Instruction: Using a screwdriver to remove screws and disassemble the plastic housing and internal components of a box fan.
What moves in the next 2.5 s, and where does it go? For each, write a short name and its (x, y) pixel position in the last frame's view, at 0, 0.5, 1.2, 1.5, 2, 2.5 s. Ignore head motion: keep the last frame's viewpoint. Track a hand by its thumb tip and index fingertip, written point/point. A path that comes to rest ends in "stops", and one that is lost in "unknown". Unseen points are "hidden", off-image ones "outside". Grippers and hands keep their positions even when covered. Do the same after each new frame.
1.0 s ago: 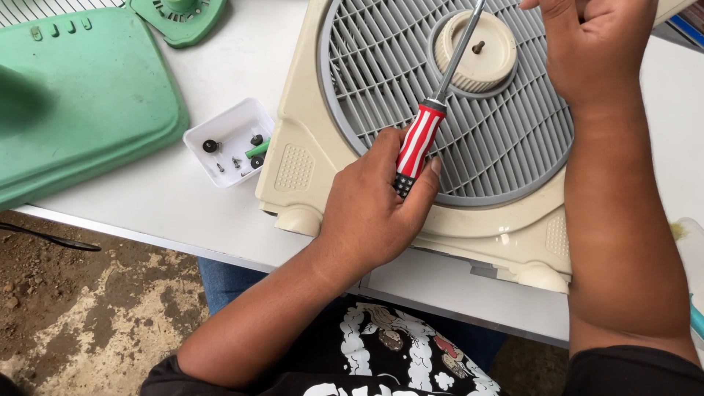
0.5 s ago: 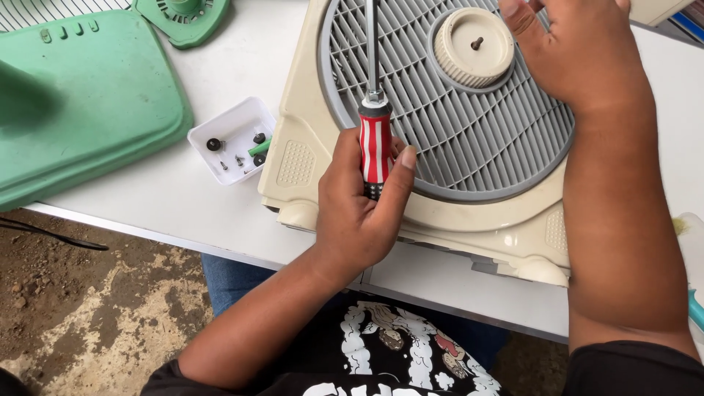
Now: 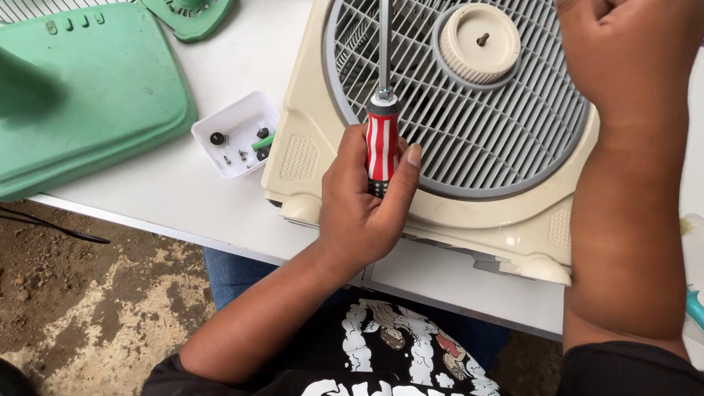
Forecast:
red and white striped screwdriver: (384, 105) (393, 103) (394, 95) (418, 86) (436, 87) (424, 81)
left hand: (410, 154)/(401, 153) (416, 153)/(406, 155) (417, 153)/(399, 166) (430, 147)/(417, 149) (435, 149)/(411, 154) (428, 143)/(419, 132)
right hand: outside/(618, 25) (454, 73)/(490, 4) (435, 17)/(529, 12) (472, 64)/(489, 3) (442, 58)/(479, 3) outside

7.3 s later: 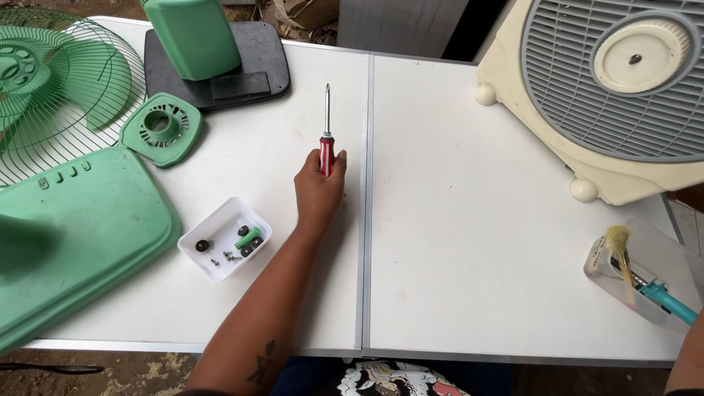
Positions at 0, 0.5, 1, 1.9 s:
red and white striped screwdriver: (327, 136) (325, 137) (321, 137) (415, 160)
left hand: (341, 159)/(331, 160) (342, 158)/(331, 159) (335, 157)/(325, 169) (403, 217)/(387, 179)

